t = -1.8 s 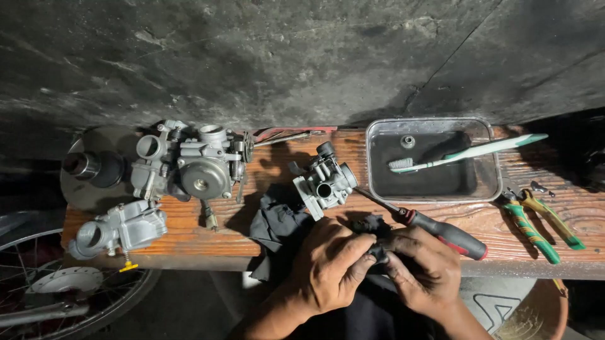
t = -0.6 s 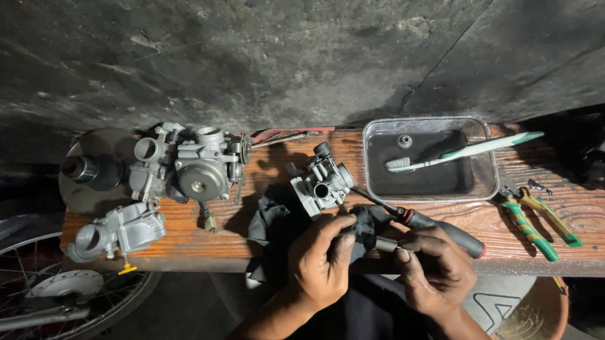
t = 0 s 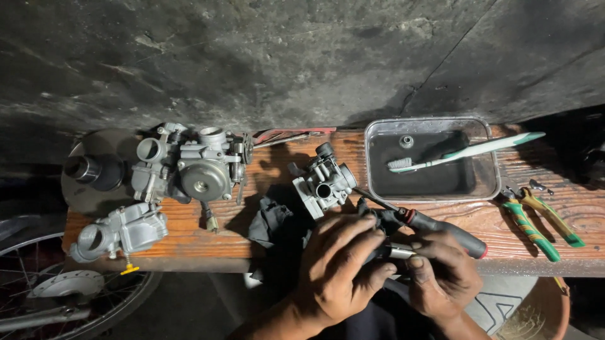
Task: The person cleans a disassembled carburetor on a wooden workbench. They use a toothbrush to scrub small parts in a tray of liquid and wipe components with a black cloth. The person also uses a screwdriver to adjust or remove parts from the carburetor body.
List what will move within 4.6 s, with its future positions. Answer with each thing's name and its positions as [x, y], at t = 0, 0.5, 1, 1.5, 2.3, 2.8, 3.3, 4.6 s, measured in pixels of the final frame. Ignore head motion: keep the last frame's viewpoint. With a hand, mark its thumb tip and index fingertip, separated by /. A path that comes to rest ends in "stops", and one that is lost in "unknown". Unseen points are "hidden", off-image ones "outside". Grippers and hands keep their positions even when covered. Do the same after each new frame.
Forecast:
black cloth: [293, 231] [354, 244] [334, 244] [336, 244] [339, 242] stops
cylindrical metal throttle slide: [401, 251] [339, 241] [305, 194] [312, 192] [321, 194] [323, 193] stops
left hand: [391, 269]/[380, 232] [337, 253]/[329, 233] [301, 205]/[302, 180] [311, 202]/[313, 178] [334, 200]/[318, 187] [337, 198]/[319, 178] [339, 195]/[321, 182] [340, 198]/[324, 181]
right hand: [418, 259]/[416, 248] [389, 256]/[390, 242] [385, 255]/[383, 245] [381, 256]/[377, 246] [379, 253]/[375, 245] stops

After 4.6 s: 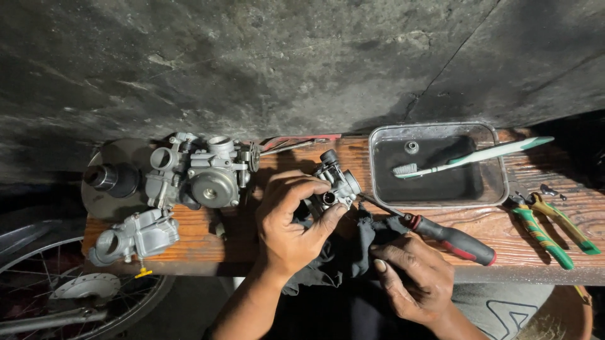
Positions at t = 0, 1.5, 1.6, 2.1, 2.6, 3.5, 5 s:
black cloth: [345, 250] [346, 248] [346, 248] [348, 248] [349, 248] [361, 253] [304, 232]
small round metal cap: [411, 147] [411, 147] [411, 147] [411, 147] [411, 147] [411, 147] [433, 160]
green and white toothbrush: [474, 157] [474, 157] [474, 157] [474, 157] [474, 157] [474, 157] [494, 157]
left hand: [343, 205]/[327, 188] [332, 202]/[327, 190] [332, 203]/[327, 192] [331, 204]/[331, 200] [333, 195]/[333, 198] [367, 195]/[361, 184] [431, 165]/[432, 148]
right hand: [379, 260]/[374, 250] [379, 259]/[374, 250] [379, 259]/[374, 250] [378, 260]/[373, 249] [379, 260]/[373, 250] [389, 263]/[382, 253] [468, 172]/[471, 167]

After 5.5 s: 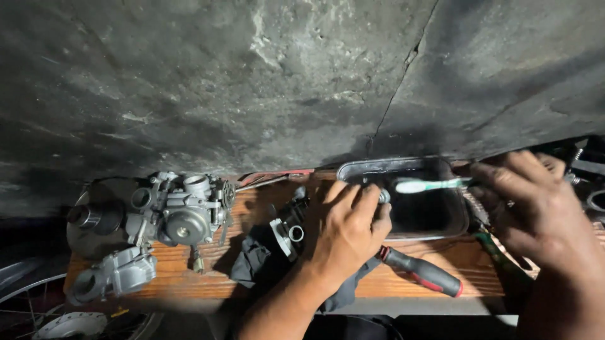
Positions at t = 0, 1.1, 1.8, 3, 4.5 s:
small round metal cap: [384, 196] [379, 211] [381, 211] hidden [389, 211]
green and white toothbrush: [468, 182] [452, 197] [433, 206] [443, 199] [445, 203]
left hand: [387, 200]/[378, 200] [377, 216]/[383, 203] [382, 228]/[384, 203] [375, 207]/[389, 198] [372, 218]/[394, 200]
right hand: [479, 201]/[468, 171] [444, 201]/[461, 200] [423, 216]/[440, 214] [435, 207]/[443, 199] [431, 211]/[440, 193]

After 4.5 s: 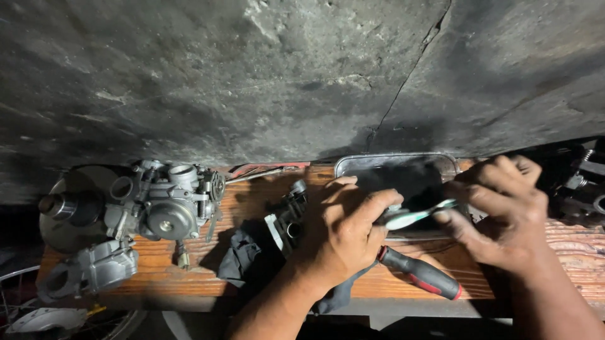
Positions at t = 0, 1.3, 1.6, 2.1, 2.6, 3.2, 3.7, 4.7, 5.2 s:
small round metal cap: [392, 211] [388, 226] [387, 219] [391, 214] [389, 213] [388, 211] [390, 210] [382, 201] [372, 222]
green and white toothbrush: [452, 204] [454, 210] [463, 198] [459, 206] [462, 201] [457, 209] [458, 195] [452, 189] [447, 197]
left hand: [372, 217]/[397, 198] [392, 223]/[402, 200] [383, 216]/[396, 201] [384, 214]/[396, 195] [398, 217]/[398, 192] [395, 214]/[390, 197] [392, 215]/[396, 199] [393, 210]/[383, 185] [378, 227]/[372, 202]
right hand: [434, 211]/[444, 193] [445, 221]/[447, 193] [450, 203]/[455, 190] [447, 211]/[451, 196] [446, 209]/[456, 190] [441, 209]/[455, 213] [454, 204]/[449, 184] [440, 197]/[440, 176] [428, 200]/[435, 181]

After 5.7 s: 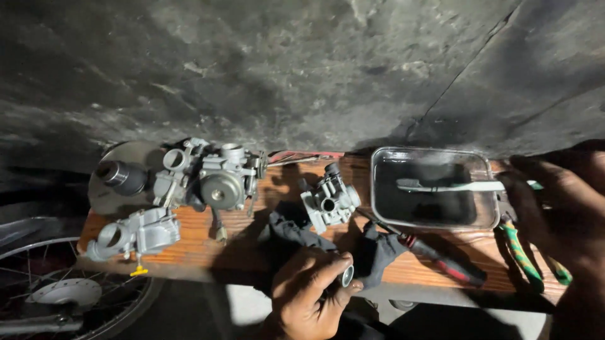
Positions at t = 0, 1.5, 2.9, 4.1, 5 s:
black cloth: [326, 244] [341, 252] [338, 250] [340, 234] [335, 233]
small round metal cap: [347, 276] hidden hidden hidden [374, 268]
left hand: [359, 277]/[349, 257] [372, 279]/[371, 253] [368, 276]/[363, 253] [378, 275]/[369, 258] [366, 274]/[370, 263]
right hand: [510, 177]/[512, 161] [391, 284]/[390, 266] [383, 291]/[370, 268] [381, 282]/[370, 277] [389, 280]/[389, 273]

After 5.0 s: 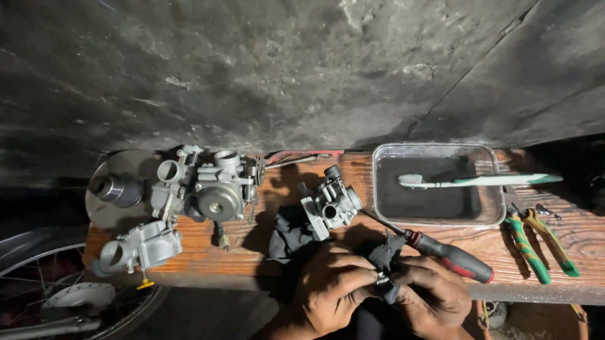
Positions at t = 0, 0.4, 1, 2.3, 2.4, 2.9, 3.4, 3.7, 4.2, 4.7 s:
small round metal cap: [381, 280] [372, 280] [378, 277] [378, 272] [381, 274] [377, 272] [379, 303] [369, 276] [377, 277] [384, 278]
left hand: [373, 287]/[377, 273] [363, 286]/[368, 266] [373, 280]/[369, 264] [380, 283]/[370, 262] [379, 284]/[371, 261] [375, 274]/[371, 261] [381, 286]/[378, 251] [359, 259]/[355, 235] [361, 270]/[370, 253] [383, 280]/[381, 255]
right hand: [396, 285]/[397, 277] [403, 282]/[398, 272] [394, 297]/[388, 269] [394, 279]/[390, 265] [396, 274]/[392, 266] [391, 269]/[392, 264] [378, 268]/[388, 270] [405, 262]/[413, 258] [377, 280]/[385, 263] [394, 272]/[395, 264]

